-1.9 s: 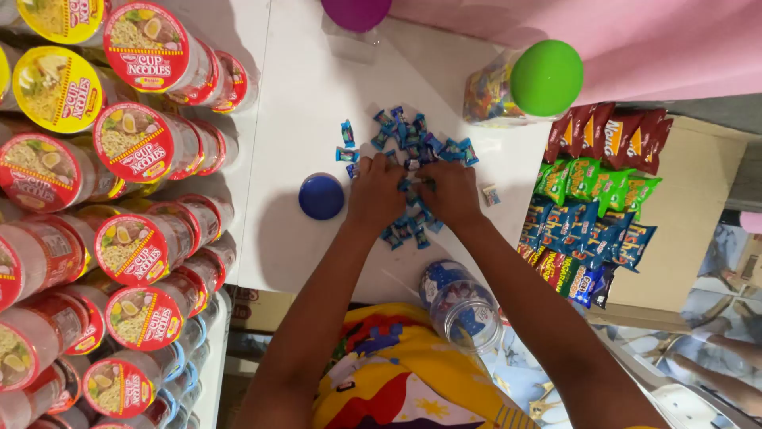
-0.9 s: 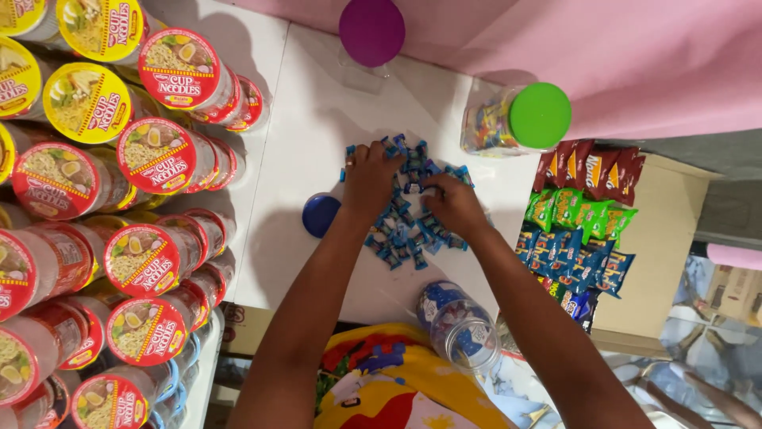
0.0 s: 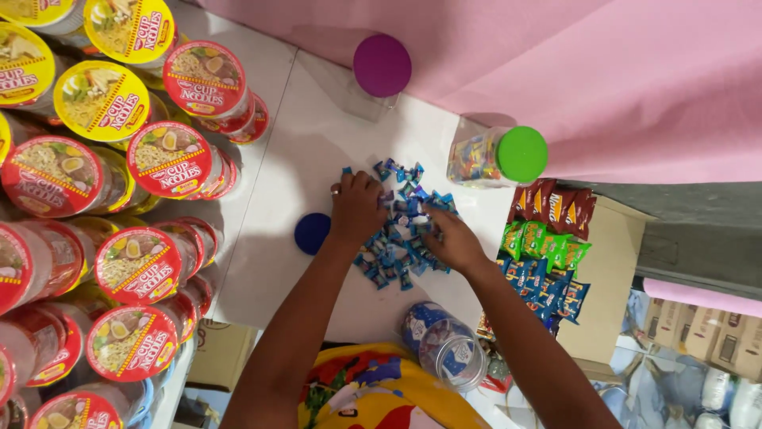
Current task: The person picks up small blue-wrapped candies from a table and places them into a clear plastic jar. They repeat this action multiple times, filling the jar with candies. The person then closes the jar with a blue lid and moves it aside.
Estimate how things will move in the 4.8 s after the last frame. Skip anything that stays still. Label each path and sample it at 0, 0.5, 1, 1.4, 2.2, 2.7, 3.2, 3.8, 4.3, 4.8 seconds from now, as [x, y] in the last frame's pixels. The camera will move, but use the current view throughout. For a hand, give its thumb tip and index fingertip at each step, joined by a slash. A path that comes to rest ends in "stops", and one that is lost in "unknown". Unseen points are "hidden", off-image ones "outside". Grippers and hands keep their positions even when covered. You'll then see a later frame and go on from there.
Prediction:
green jar lid: [522, 154] [522, 154] [522, 154] [522, 154] [525, 168] [507, 166] [490, 164] [498, 174] [496, 177] [487, 179]
square clear jar of multicolored candies: [480, 158] [480, 158] [480, 158] [480, 158] [485, 184] [478, 184] [475, 188] [464, 188] [463, 187] [446, 189]
left hand: [377, 207]/[378, 193] [375, 236]/[372, 218] [419, 255]/[417, 243] [466, 260]/[463, 251] [503, 198]/[544, 171] [520, 195]/[521, 148] [521, 158]/[480, 134] [497, 213]/[529, 159] [528, 226]/[491, 154] [492, 220]/[518, 165]
right hand: [427, 237]/[425, 206] [419, 213]/[421, 204] [439, 245]/[435, 236] [469, 252]/[467, 242] [491, 220]/[494, 216] [482, 215]/[488, 213] [489, 210]/[521, 171] [491, 216]/[526, 166] [488, 217]/[524, 168] [484, 210]/[487, 206]

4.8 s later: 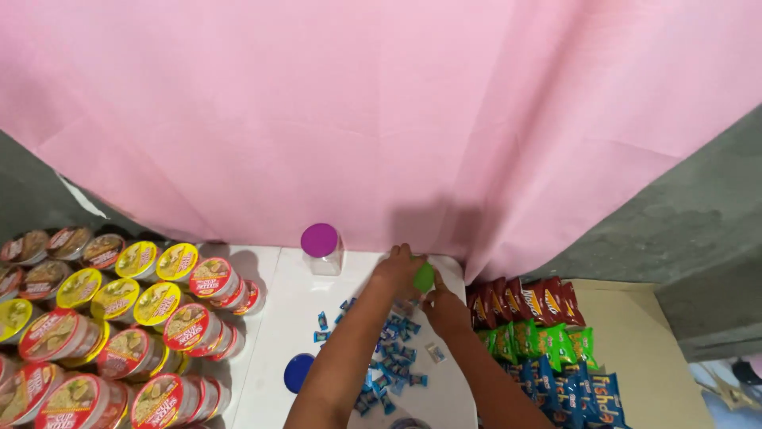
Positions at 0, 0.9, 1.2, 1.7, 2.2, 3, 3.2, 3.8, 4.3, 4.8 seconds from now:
green jar lid: [418, 275] [410, 253] [390, 247] [402, 259] [409, 260] stops
square clear jar of multicolored candies: [411, 299] [402, 281] [412, 279] stops
left hand: [420, 300]/[424, 256] [416, 280]/[418, 239] [404, 263]/[387, 228] [414, 271]/[397, 242] [424, 283]/[404, 231] [355, 366]/[354, 353] [327, 357]/[328, 354] [336, 331]/[334, 324] [373, 325]/[380, 318] [368, 319]/[364, 309]
right hand: [424, 299]/[427, 296] [418, 287]/[419, 284] [429, 275]/[429, 271] [423, 293]/[438, 283] [456, 323]/[434, 320] [403, 356]/[398, 349] [385, 345]/[385, 341] [369, 329]/[374, 326] [415, 325]/[411, 321] [416, 325]/[403, 324]

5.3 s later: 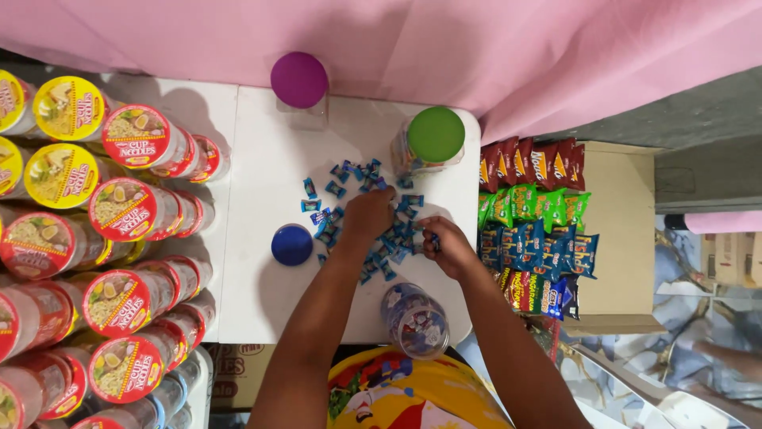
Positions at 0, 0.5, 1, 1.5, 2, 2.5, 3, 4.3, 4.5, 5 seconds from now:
blue and white wrapped candy: hidden hidden [391, 226] [435, 276] [435, 325] [433, 329] [436, 331] hidden hidden hidden
blue and white wrapped candy: hidden hidden hidden [464, 268] [467, 303] [465, 305] [467, 308] [472, 301] [467, 301] [463, 324]
left hand: [387, 206]/[393, 194] [392, 213]/[390, 206] [382, 235]/[383, 237] [440, 305]/[435, 304] [433, 337]/[430, 336] [426, 344]/[425, 340] [422, 343]/[419, 339] [442, 337]/[436, 333] [434, 333]/[432, 329] [452, 341]/[425, 330]
right hand: [427, 223]/[423, 224] [416, 225]/[416, 211] [407, 226]/[405, 225] [445, 275]/[439, 270] [447, 319]/[441, 311] [446, 321]/[443, 318] [448, 325]/[445, 323] [454, 318]/[451, 312] [449, 317]/[445, 311] [442, 339]/[440, 327]

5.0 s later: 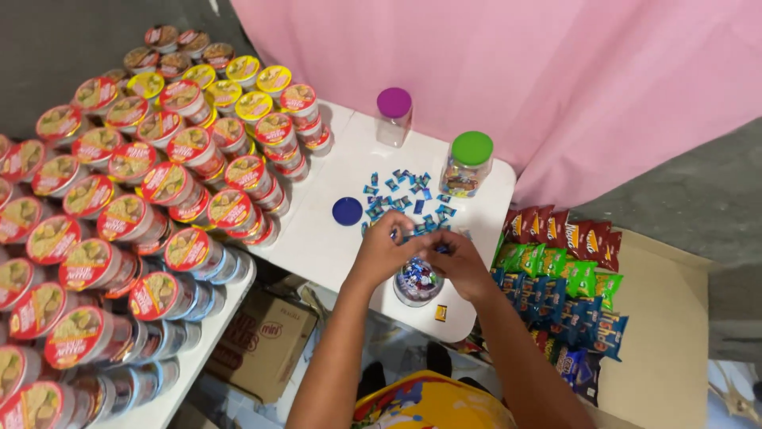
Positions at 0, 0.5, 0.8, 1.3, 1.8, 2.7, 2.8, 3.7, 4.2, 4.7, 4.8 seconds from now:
blue and white wrapped candy: [442, 248] [445, 253] [447, 256] [446, 254] [446, 249] [440, 247] [440, 246] [421, 243] [411, 242] [418, 237] [418, 241]
blue and white wrapped candy: hidden hidden hidden hidden hidden hidden hidden [399, 258] [382, 256] [384, 248] [385, 249]
left hand: [427, 241]/[411, 236] [401, 250]/[402, 255] [402, 248]/[401, 252] [402, 251]/[403, 256] [402, 254]/[400, 258] [416, 261]/[407, 253] [428, 259]/[421, 238] [418, 251]/[415, 252] [405, 245]/[405, 242] stops
right hand: [422, 254]/[424, 248] [422, 257]/[424, 252] [425, 251]/[425, 253] [427, 251]/[426, 251] [424, 250]/[426, 248] [456, 222]/[426, 222] [459, 222]/[429, 220] [434, 241]/[428, 245] [421, 243]/[419, 238] [431, 237]/[428, 235] [433, 240]/[431, 239]

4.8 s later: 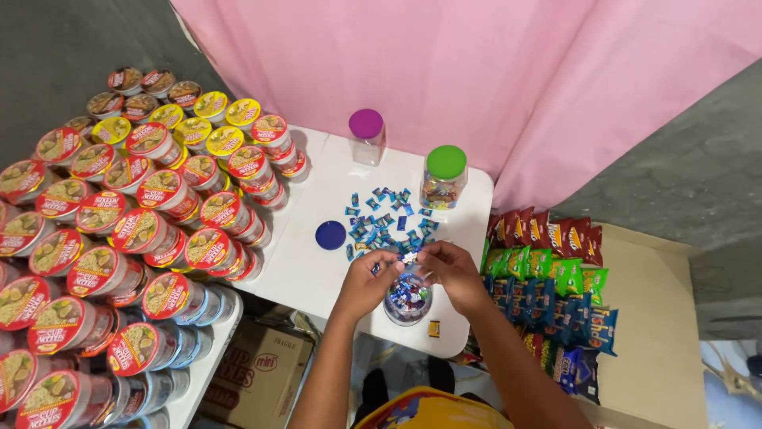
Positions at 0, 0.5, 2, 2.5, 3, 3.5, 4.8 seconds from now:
blue and white wrapped candy: [376, 268] [373, 262] [422, 263] [419, 261] [412, 269] hidden hidden
green and yellow wrapped candy: hidden hidden hidden [393, 268] [398, 262] [402, 256] [422, 260]
left hand: [401, 265]/[398, 262] [384, 275]/[387, 258] [417, 259]/[414, 260] [410, 264]/[407, 268] [402, 274]/[397, 278] [409, 264]/[411, 242] [414, 269]/[417, 264]

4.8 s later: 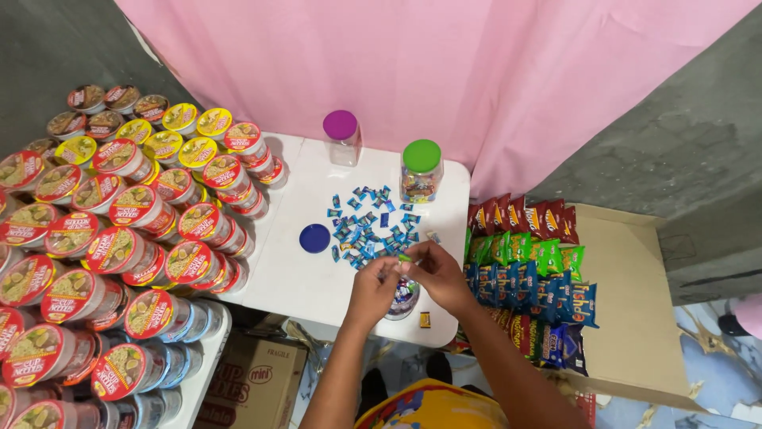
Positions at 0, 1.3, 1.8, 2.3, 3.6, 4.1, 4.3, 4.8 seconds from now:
green and yellow wrapped candy: [404, 259] [396, 272] [397, 275] hidden hidden hidden hidden hidden
dark blue wrapped candy: hidden hidden hidden hidden [324, 202] [321, 202] [322, 203] [381, 216]
dark blue wrapped candy: hidden hidden hidden hidden [353, 175] [353, 175] [353, 175] [355, 192]
left hand: [397, 268]/[400, 262] [387, 277]/[386, 279] [386, 282]/[382, 283] [366, 289]/[363, 293] [333, 228]/[333, 220] [339, 230]/[333, 227] [332, 230]/[329, 225] [349, 199]/[353, 188]
right hand: [407, 266]/[408, 255] [411, 272]/[409, 274] [409, 276]/[410, 278] [411, 266]/[411, 268] [350, 231]/[344, 224] [323, 204]/[325, 202] [325, 206]/[324, 201] [382, 219]/[384, 218]

